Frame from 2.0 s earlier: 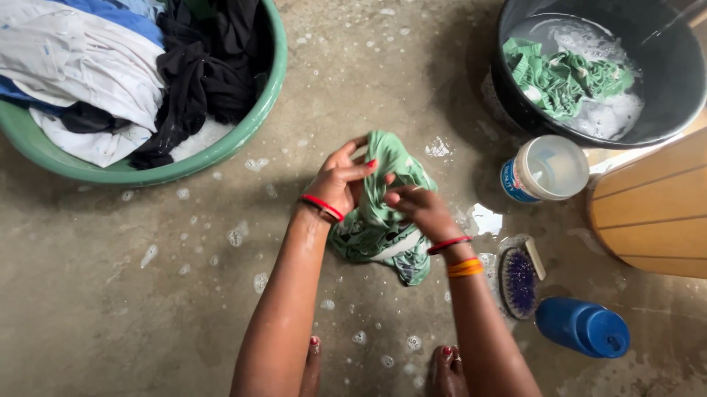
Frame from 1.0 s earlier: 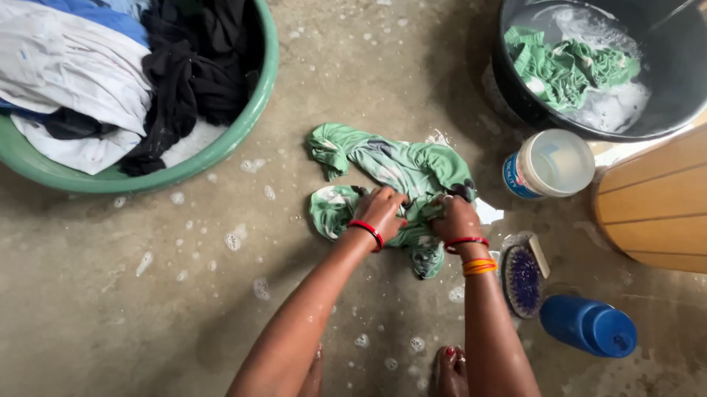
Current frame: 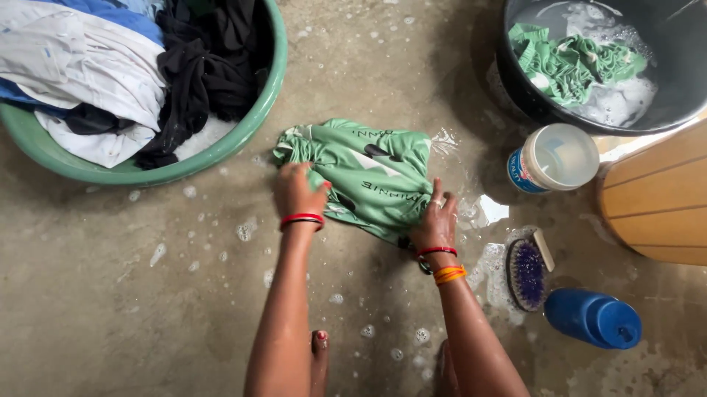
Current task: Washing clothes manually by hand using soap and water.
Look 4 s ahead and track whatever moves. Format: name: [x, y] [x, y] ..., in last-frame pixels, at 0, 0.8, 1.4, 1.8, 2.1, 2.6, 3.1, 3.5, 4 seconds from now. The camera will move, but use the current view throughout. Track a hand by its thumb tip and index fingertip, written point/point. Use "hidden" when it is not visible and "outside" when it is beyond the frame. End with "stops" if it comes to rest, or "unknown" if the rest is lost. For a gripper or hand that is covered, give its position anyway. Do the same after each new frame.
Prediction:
green patterned shirt: [365, 176] [385, 165] [371, 176] [373, 178] [353, 178] [384, 193] [384, 180] [383, 198] [368, 174]
left hand: [325, 182]/[305, 164] [375, 197]/[374, 174] [366, 201]/[360, 195] [386, 180]/[386, 154] [404, 168]/[410, 152] [392, 169]/[401, 170] [397, 177]/[402, 159] [404, 174]/[404, 175] [322, 125]/[336, 126]
right hand: [410, 230]/[438, 180] [475, 187]/[477, 190] [461, 189]/[459, 186] [414, 199]/[415, 184] [438, 169]/[434, 158] [424, 187]/[414, 183] [462, 168]/[407, 157] [457, 155]/[407, 147] [451, 152]/[441, 160]

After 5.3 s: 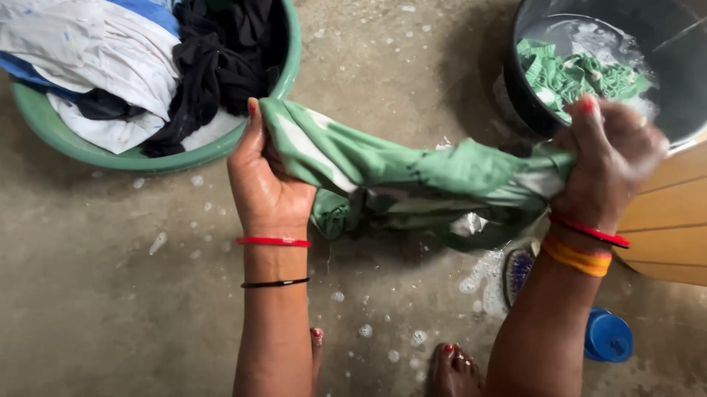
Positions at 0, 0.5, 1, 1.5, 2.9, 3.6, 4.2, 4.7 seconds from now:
green patterned shirt: [414, 182] [394, 206] [398, 208] [393, 210] [426, 214] [401, 184] [410, 188] [371, 168]
left hand: [242, 107]/[261, 106] [330, 158]/[308, 150] [340, 197]/[325, 180] [338, 190]/[340, 191] [381, 184]/[381, 167] [346, 167]/[344, 154] [346, 173]/[350, 170] [241, 121]/[248, 112]
right hand: [569, 103]/[558, 114] [407, 200]/[414, 194] [433, 192]/[432, 191] [395, 193]/[398, 182] [392, 176]/[392, 166] [471, 126]/[477, 113] [421, 149]/[421, 146] [451, 157]/[449, 141]

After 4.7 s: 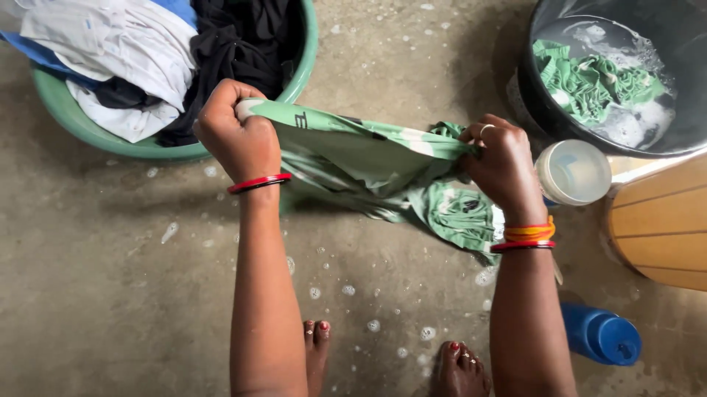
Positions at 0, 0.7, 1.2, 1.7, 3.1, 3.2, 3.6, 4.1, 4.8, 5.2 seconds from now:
green patterned shirt: [381, 165] [437, 186] [441, 192] [427, 191] [416, 184] [428, 185] [406, 202] [400, 196] [419, 212] [403, 191]
left hand: [250, 114]/[258, 105] [418, 157]/[411, 165] [422, 166]/[416, 162] [372, 162]/[369, 152] [332, 166]/[329, 155] [322, 163]/[321, 155] [396, 159]/[396, 147] [384, 141]/[384, 153] [413, 190]/[409, 161] [382, 137]/[387, 143]
right hand: [463, 155]/[463, 139] [467, 155]/[465, 154] [477, 187]/[463, 168] [454, 184]/[454, 161] [534, 143]/[528, 132] [561, 147]/[555, 130] [399, 180]/[411, 141] [415, 187]/[408, 166] [425, 174]/[426, 193] [446, 176]/[439, 165]

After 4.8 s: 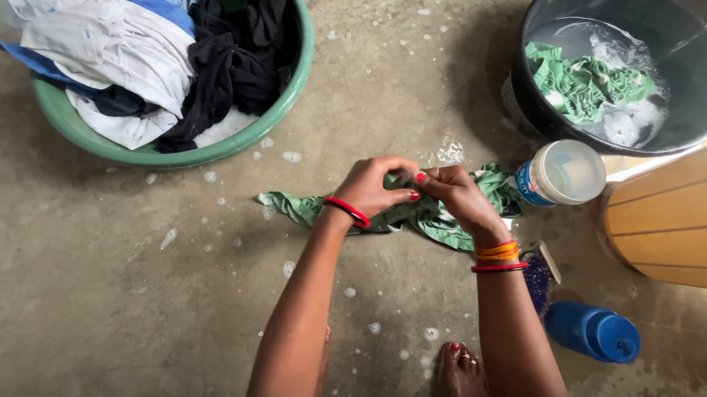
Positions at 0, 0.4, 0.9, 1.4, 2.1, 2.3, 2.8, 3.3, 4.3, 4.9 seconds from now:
green patterned shirt: [414, 212] [398, 191] [381, 187] [393, 202] [388, 179] [394, 183] [337, 179] [394, 139] [409, 137] [404, 146]
left hand: [408, 190]/[404, 161] [377, 137]/[382, 143] [356, 107]/[357, 116] [402, 167]/[385, 163] [362, 134]/[349, 147] [362, 124]/[357, 127] [259, 59]/[266, 69] [430, 32]/outside [377, 201]/[370, 198] [383, 219]/[372, 213]
right hand: [420, 175]/[420, 193] [440, 176]/[433, 166] [388, 184]/[391, 163] [401, 165]/[402, 162] [421, 156]/[419, 141] [440, 139]/[432, 136] [377, 212]/[381, 200] [457, 138]/[472, 128] [438, 181]/[425, 176] [378, 230]/[384, 228]

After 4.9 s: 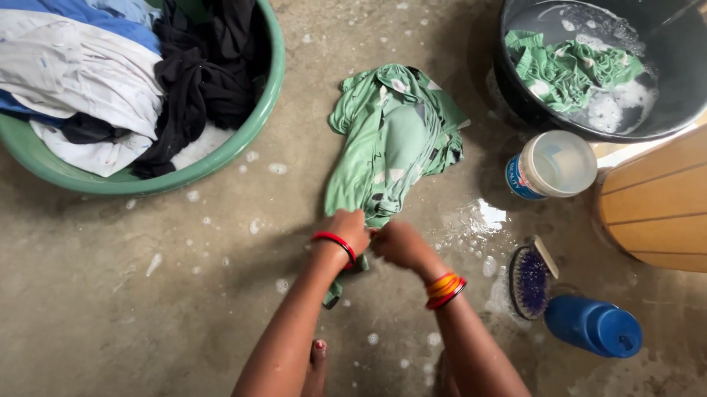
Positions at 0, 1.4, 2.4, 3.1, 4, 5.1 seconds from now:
green patterned shirt: [389, 154] [390, 168] [391, 166] [396, 163] [396, 167] [391, 163]
cream soap bar: [546, 257] [546, 257] [548, 224] hidden [395, 200] [395, 200]
left hand: [372, 234]/[361, 228] [422, 246]/[410, 228] [404, 204]/[401, 204] [392, 184]/[410, 173] [395, 239]/[370, 209] [399, 235]/[362, 208]
right hand: [369, 243]/[375, 241] [483, 158]/[497, 154] [541, 227]/[547, 223] [412, 185]/[415, 161] [392, 169]/[404, 143] [392, 176]/[386, 157]

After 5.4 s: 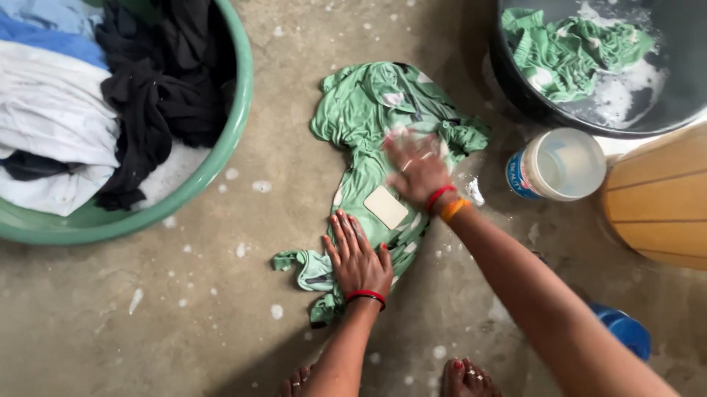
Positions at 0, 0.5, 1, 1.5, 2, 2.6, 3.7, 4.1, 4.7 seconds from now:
green patterned shirt: [378, 165] [380, 165] [388, 171] [391, 174] [354, 187] [345, 189] [386, 205] [391, 205] [392, 193]
cream soap bar: [386, 207] [389, 214] [392, 221] [427, 179] [439, 188] hidden hidden hidden hidden
left hand: [385, 244]/[349, 215] [369, 257]/[360, 246] [342, 241]/[327, 251] [366, 220]/[380, 226] [253, 225]/[231, 223] [350, 213]/[344, 213] [365, 274]/[361, 270] [365, 274]/[362, 270] [378, 255]/[351, 217]
right hand: [386, 182]/[395, 142] [376, 221]/[371, 190] [396, 220]/[407, 213] [426, 172]/[429, 159] [433, 183]/[449, 168] [428, 106]/[435, 109] [387, 179]/[382, 148] [410, 153]/[418, 125] [373, 218]/[366, 189]

